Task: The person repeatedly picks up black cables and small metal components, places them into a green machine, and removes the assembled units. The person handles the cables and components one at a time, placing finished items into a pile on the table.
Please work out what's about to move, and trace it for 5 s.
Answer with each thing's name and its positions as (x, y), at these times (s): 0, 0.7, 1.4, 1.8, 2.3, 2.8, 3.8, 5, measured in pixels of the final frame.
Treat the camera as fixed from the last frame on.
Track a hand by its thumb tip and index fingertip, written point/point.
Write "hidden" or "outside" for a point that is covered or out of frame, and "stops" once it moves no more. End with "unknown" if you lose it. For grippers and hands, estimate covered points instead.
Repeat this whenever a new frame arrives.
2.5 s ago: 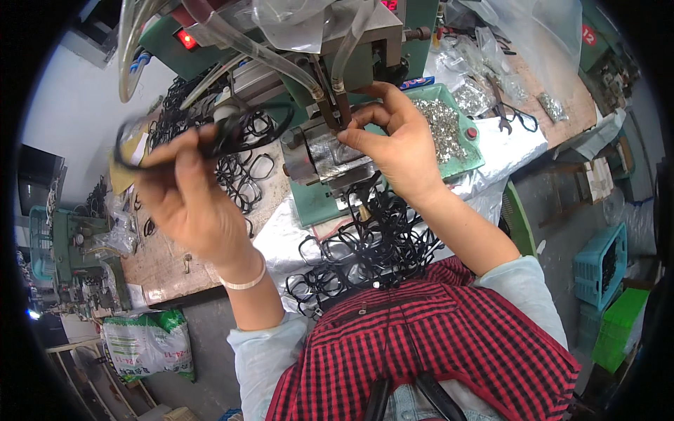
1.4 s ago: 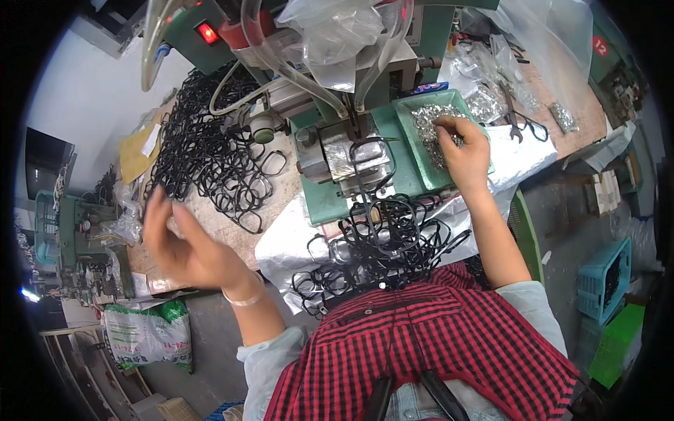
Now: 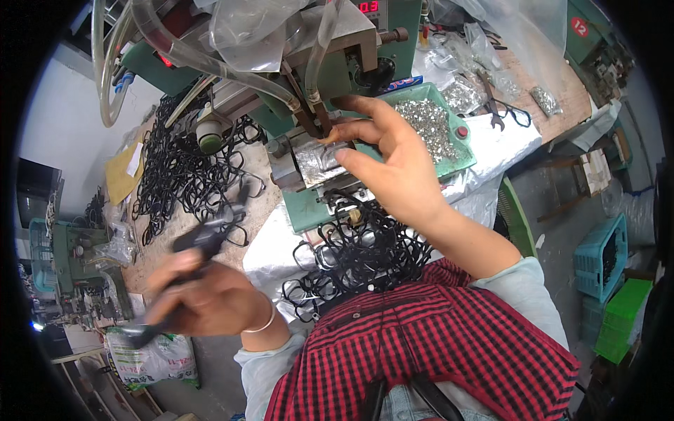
black eyeglass frame: (195, 258) (360, 197) (354, 198) (354, 198) hidden hidden hidden hidden
black eyeglass frame: hidden hidden (234, 188) (218, 181) (188, 151) (359, 197) (357, 191) hidden
black eyeglass frame: hidden hidden hidden hidden hidden hidden (210, 193) (189, 151)
left hand: (191, 279)/(183, 268) (354, 213)/(353, 214) (246, 179)/(245, 171) (216, 170)/(222, 172) (185, 179)/(169, 164) (349, 216)/(351, 211) (226, 199)/(213, 200) (190, 188)/(170, 175)
right hand: (343, 150)/(344, 107) (422, 131)/(424, 126) (428, 140)/(427, 131) (364, 138)/(361, 123) (335, 153)/(339, 108) (416, 140)/(418, 131) (414, 122)/(419, 114) (332, 144)/(342, 101)

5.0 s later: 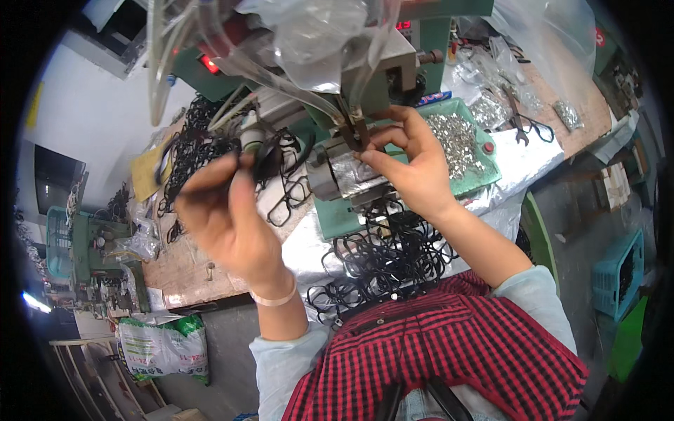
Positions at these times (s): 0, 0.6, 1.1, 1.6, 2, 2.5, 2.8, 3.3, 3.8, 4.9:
black eyeglass frame: (234, 156) (247, 141) (389, 206) (386, 209) (386, 209) (386, 209) (386, 209) hidden hidden hidden
black eyeglass frame: hidden hidden (248, 242) (248, 242) (252, 234) (237, 202) (239, 199) (235, 145) (242, 140) (244, 145)
left hand: (231, 191)/(213, 177) (246, 161)/(230, 154) (381, 222)/(385, 225) (329, 235)/(326, 227) (249, 236)/(244, 246) (231, 197)/(232, 200) (239, 198)/(236, 193) (222, 166)/(212, 153) (230, 159)/(218, 146) (234, 159)/(226, 150)
right hand: (367, 156)/(376, 115) (373, 157)/(380, 117) (453, 146)/(455, 139) (460, 130)/(458, 124) (440, 123)/(440, 117) (454, 164)/(454, 157) (379, 149)/(382, 122) (363, 158)/(374, 126) (367, 154)/(377, 127) (363, 153)/(371, 122)

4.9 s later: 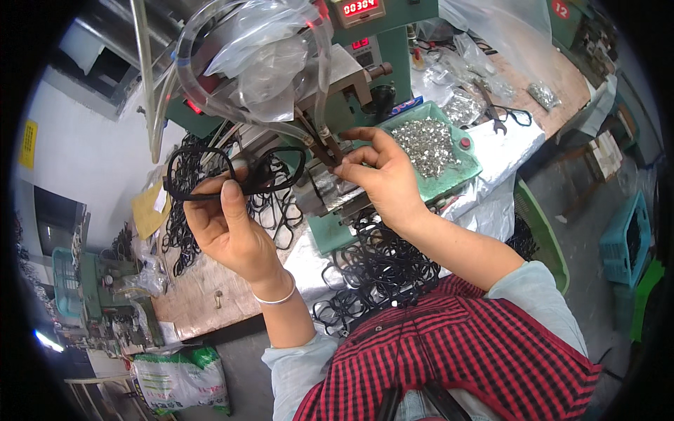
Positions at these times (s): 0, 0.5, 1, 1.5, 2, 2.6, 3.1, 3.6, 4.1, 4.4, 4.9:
black eyeglass frame: (234, 174) (375, 209) (375, 211) (375, 212) (376, 214) hidden hidden hidden hidden hidden hidden
black eyeglass frame: hidden hidden hidden hidden (276, 233) (335, 221) (206, 177) (372, 216) (366, 214) (372, 214) (372, 214)
left hand: (226, 186)/(218, 179) (358, 227)/(366, 227) (325, 235)/(313, 229) (281, 218)/(265, 214) (281, 239)/(273, 233) (340, 238)/(336, 220) (217, 182)/(216, 164) (355, 212)/(383, 211) (361, 212)/(383, 213) (245, 257)/(244, 254) (255, 220)/(250, 221)
right hand: (342, 167)/(346, 138) (423, 153)/(421, 143) (391, 140)/(393, 139) (400, 144)/(400, 138) (427, 152)/(423, 145) (376, 150)/(370, 136) (344, 171)/(345, 135) (441, 165)/(445, 156) (413, 150)/(406, 141) (430, 142)/(429, 135) (444, 156)/(445, 145)

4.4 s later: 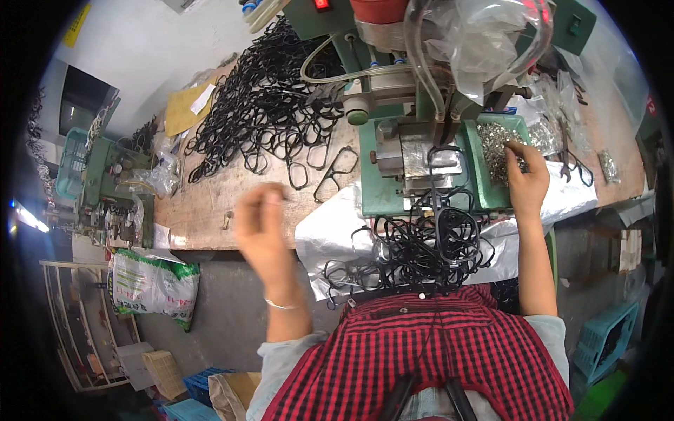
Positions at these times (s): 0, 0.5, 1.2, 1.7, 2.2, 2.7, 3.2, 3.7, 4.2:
black eyeglass frame: hidden (285, 150) (349, 223) (324, 154) (322, 79) (321, 77) (382, 175) (307, 112) (430, 183)
left hand: (282, 192)/(282, 187) (294, 154)/(287, 153) (365, 229)/(361, 205) (312, 174)/(305, 149) (309, 101)/(292, 81) (314, 101)/(296, 83) (396, 199)/(386, 178) (314, 138)/(283, 122) (411, 207)/(413, 206)
right hand: (508, 152)/(509, 145) (514, 171)/(519, 161) (501, 144)/(506, 141) (447, 147)/(451, 124) (437, 140)/(452, 104) (437, 142)/(453, 104) (459, 139)/(465, 114) (431, 145)/(450, 106) (464, 160)/(465, 111)

